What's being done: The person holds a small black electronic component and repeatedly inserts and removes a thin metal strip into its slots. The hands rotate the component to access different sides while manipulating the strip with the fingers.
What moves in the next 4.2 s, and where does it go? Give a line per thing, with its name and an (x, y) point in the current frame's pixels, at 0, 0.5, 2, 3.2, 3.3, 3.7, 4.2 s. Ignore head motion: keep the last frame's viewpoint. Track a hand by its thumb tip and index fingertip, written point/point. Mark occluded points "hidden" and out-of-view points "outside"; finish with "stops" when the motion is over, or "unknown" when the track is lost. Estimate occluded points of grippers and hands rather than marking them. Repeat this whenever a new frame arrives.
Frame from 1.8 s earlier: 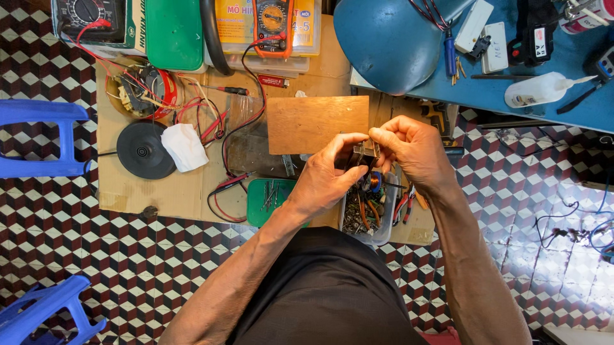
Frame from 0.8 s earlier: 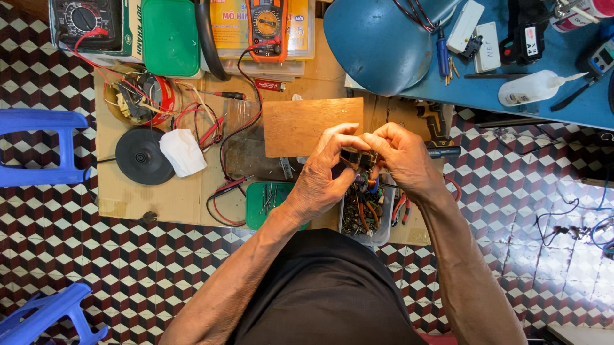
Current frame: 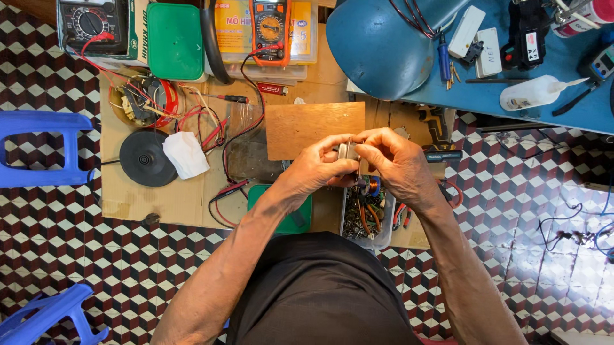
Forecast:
small black plastic bobbin component: (348, 156) (336, 169) (343, 166) (344, 168) (345, 167) (345, 166) (349, 163)
thin metal wire strip: (357, 147) (364, 167) (359, 155) stops
left hand: (353, 166)/(357, 140) (341, 184)/(347, 148) (345, 183)/(350, 140) (347, 180)/(351, 152) (346, 179)/(351, 153) (347, 175)/(347, 146) (353, 176)/(349, 148)
right hand: (361, 149)/(361, 149) (375, 166)/(377, 160) (368, 145)/(370, 144) (367, 143)/(370, 145) (367, 143)/(369, 144) (362, 143)/(365, 143) (362, 142)/(365, 143)

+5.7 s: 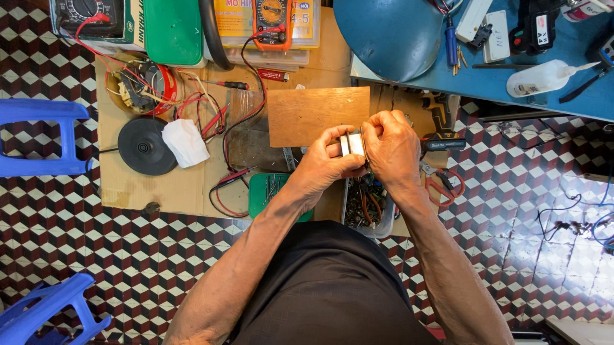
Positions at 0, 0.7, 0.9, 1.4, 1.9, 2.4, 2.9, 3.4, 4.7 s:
left hand: (361, 158)/(353, 129) (359, 148)/(356, 128) (359, 146)/(356, 128) (358, 145)/(355, 126) (358, 144)/(356, 125) (357, 144)/(354, 125) (352, 153)/(346, 124) (351, 156)/(354, 128) (348, 164)/(359, 137)

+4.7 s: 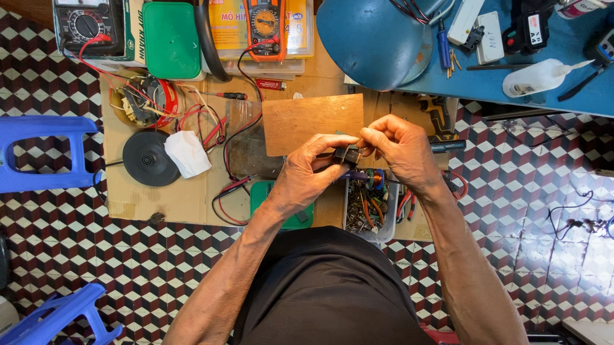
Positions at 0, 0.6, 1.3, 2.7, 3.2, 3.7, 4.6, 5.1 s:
small black plastic bobbin component: (346, 155) (340, 133) (340, 134) (343, 137) (347, 151) (344, 154) (344, 166) (345, 168)
left hand: (344, 168)/(353, 141) (333, 127)/(337, 121) (326, 125)/(333, 130) (347, 139)/(341, 121) (346, 159)/(346, 133) (345, 158)/(349, 133) (342, 182)/(355, 152) (343, 185)/(355, 157)
right hand: (368, 133)/(365, 137) (360, 141)/(356, 146) (362, 144)/(356, 146) (369, 129)/(371, 134) (361, 133)/(367, 126) (362, 134)/(366, 130) (362, 138)/(367, 138) (363, 138)/(366, 142)

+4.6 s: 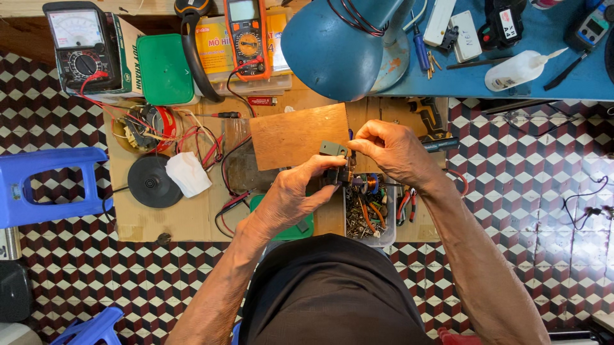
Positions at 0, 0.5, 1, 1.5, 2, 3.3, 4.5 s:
small black plastic bobbin component: (335, 173) (335, 176) (337, 177) (336, 177) (324, 147) (326, 143) (338, 167)
left hand: (334, 190)/(343, 160) (336, 192)/(343, 164) (335, 190)/(342, 169) (336, 189)/(338, 171) (310, 149)/(312, 141) (315, 144)/(312, 140) (340, 176)/(340, 157)
right hand: (353, 145)/(359, 144) (353, 145)/(358, 148) (351, 143)/(356, 147) (348, 143)/(352, 147) (357, 154)/(357, 160) (357, 148)/(361, 159) (343, 152)/(353, 151)

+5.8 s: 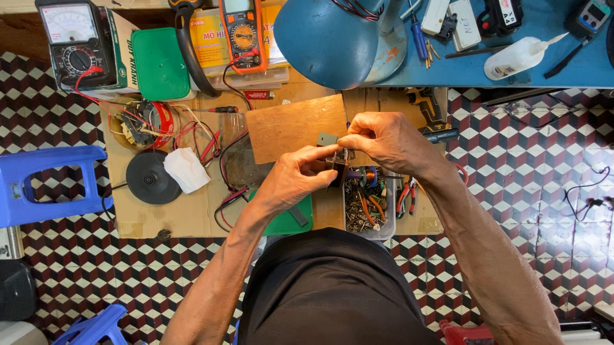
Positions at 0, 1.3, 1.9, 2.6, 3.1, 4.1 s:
small black plastic bobbin component: (334, 160) (327, 148) (318, 138) (320, 135) (327, 134) (331, 142)
thin metal wire strip: (337, 150) (343, 148) (341, 156) (338, 151) (345, 152) (350, 135)
left hand: (334, 175)/(339, 150) (317, 148)/(320, 130) (304, 132)/(309, 133) (305, 131)/(308, 132) (317, 133)/(316, 127) (333, 146)/(327, 126)
right hand: (344, 140)/(354, 141) (347, 149)/(348, 157) (349, 158)/(346, 157) (348, 154)/(344, 154) (354, 152)/(349, 154) (359, 135)/(361, 136)

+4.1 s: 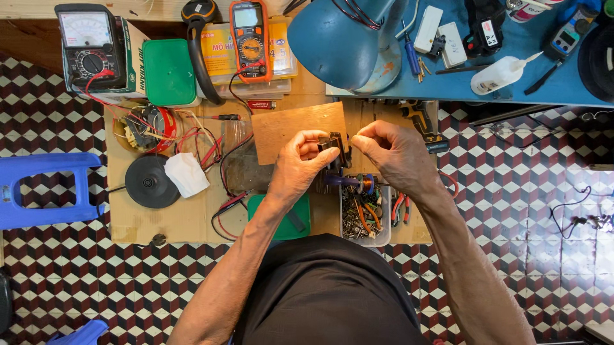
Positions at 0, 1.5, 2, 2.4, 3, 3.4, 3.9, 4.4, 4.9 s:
small black plastic bobbin component: (332, 149) (327, 167) (331, 166) (333, 165) (336, 173) (335, 173) (326, 155) (324, 143) (322, 144)
thin metal wire strip: (349, 142) (347, 141) (346, 149) (346, 149) (346, 148) (345, 151) (339, 163) (339, 160) (340, 154)
left hand: (334, 152)/(328, 136) (328, 167)/(326, 152) (336, 177)/(333, 154) (333, 181)/(333, 152) (336, 189)/(342, 156) (334, 187)/(339, 156) (317, 152)/(318, 135) (310, 140)/(311, 139) (310, 141)/(313, 140)
right hand: (358, 142)/(359, 143) (351, 130)/(355, 129) (343, 132)/(347, 131) (342, 134)/(347, 133) (346, 133)/(350, 133) (349, 138)/(351, 139) (343, 159)/(339, 165) (346, 161)/(341, 165) (348, 156)/(344, 160)

